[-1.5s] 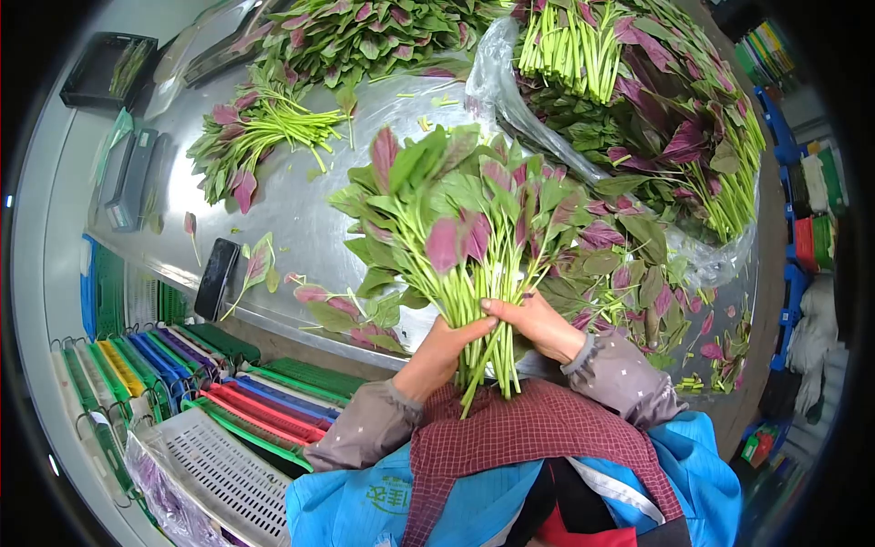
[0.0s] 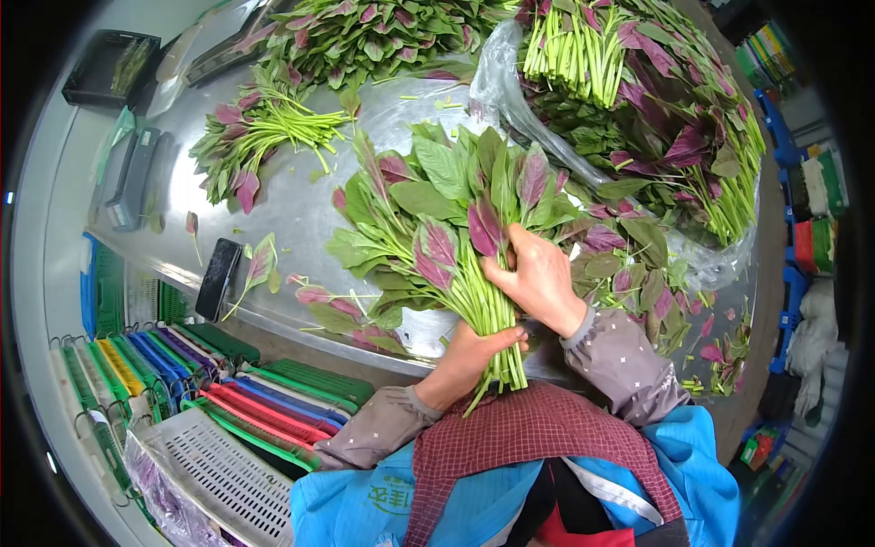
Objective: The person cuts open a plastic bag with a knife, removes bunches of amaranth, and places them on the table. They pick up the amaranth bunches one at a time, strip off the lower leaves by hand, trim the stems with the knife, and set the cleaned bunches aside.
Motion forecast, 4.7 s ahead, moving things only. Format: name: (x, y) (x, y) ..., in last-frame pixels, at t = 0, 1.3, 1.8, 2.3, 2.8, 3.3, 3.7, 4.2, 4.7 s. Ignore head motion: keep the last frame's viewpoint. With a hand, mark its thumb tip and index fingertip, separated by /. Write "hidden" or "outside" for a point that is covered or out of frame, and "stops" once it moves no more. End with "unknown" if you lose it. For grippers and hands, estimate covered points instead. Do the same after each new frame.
amaranth bunch: (458, 246) (456, 246) (422, 203) (463, 263) (457, 259) (462, 255) (464, 253) (459, 256) (474, 225)
left hand: (518, 330)/(517, 319) (491, 295)/(521, 304) (513, 287)/(515, 281) (509, 345)/(520, 332) (520, 348)/(522, 334) (515, 341)/(523, 331) (525, 345)/(527, 332) (523, 341)/(524, 329) (531, 347)/(531, 322)
right hand: (497, 257)/(514, 251) (498, 353)/(507, 336) (587, 318)/(601, 267) (513, 309)/(547, 316) (478, 286)/(493, 287) (591, 325)/(595, 351) (536, 266)/(535, 247) (520, 257)/(533, 271) (515, 325)/(524, 277)

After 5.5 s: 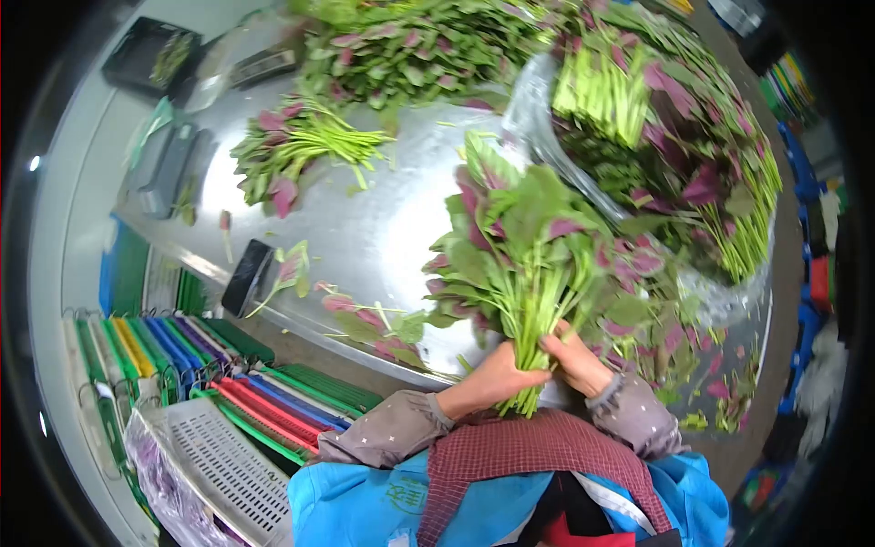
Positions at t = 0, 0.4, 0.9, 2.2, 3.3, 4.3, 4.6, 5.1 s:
amaranth bunch: (526, 260) (349, 48) (303, 151) (307, 145) stops
amaranth bunch: hidden hidden hidden (733, 105) (757, 103) (739, 115) (724, 108) (762, 104)
left hand: (548, 375)/(550, 344) (337, 130)/(340, 118) (348, 186)/(336, 157) (348, 203)/(346, 194) (373, 213)/(363, 199) (391, 218)/(385, 206) (385, 222)/(379, 211) (393, 229)/(384, 217)
right hand: (533, 335)/(525, 318) (554, 334)/(542, 315) (594, 291)/(587, 278) (768, 173)/(766, 151) (791, 165)/(792, 151) (765, 171)/(778, 151) (762, 165)/(769, 159) (785, 173)/(781, 165)

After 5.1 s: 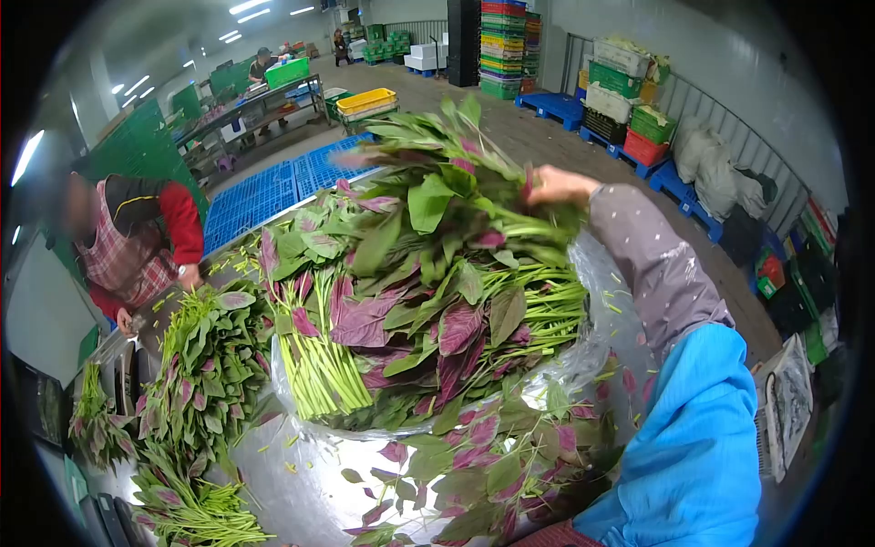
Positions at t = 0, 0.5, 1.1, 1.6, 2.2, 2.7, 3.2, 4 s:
amaranth bunch: (458, 171) (474, 174) (511, 206) (502, 206) (505, 180) (546, 45) (178, 425) outside
left hand: outside/(284, 546) (308, 523)/(296, 508) (535, 307)/(539, 282) (535, 309)/(536, 283) (527, 319)/(527, 294) (528, 317)/(534, 286) (398, 485)/(341, 409) outside
right hand: (529, 204)/(521, 196) (533, 196)/(534, 170) (557, 262)/(545, 242) (540, 287)/(554, 248) (572, 202)/(554, 169) (653, 81)/(656, 42) (450, 519)/(378, 411) outside

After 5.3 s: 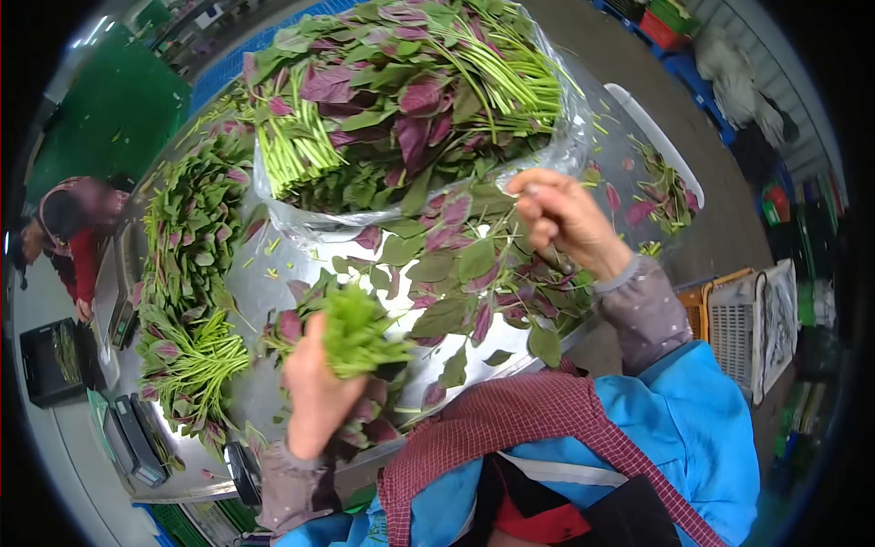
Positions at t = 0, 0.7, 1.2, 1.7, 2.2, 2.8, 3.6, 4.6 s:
amaranth bunch: (342, 358) (382, 343) (393, 339) (382, 337) (319, 336) (347, 293) (406, 328) (401, 331)
small dark knife: hidden (555, 249) (427, 262) (484, 249) (522, 227) (533, 234) stops
left hand: (363, 352)/(342, 329) (398, 301)/(399, 275) (419, 302)/(417, 285) (399, 298)/(385, 274) (310, 277)/(295, 259) (312, 265)/(297, 218) (415, 358)/(418, 345) (424, 394)/(419, 363)
right hand: (531, 189)/(514, 197) (553, 263)/(548, 238) (453, 271)/(449, 253) (486, 260)/(482, 247) (534, 245)/(530, 196) (383, 352)/(350, 310) (418, 344)/(420, 312) (412, 337)/(408, 313)

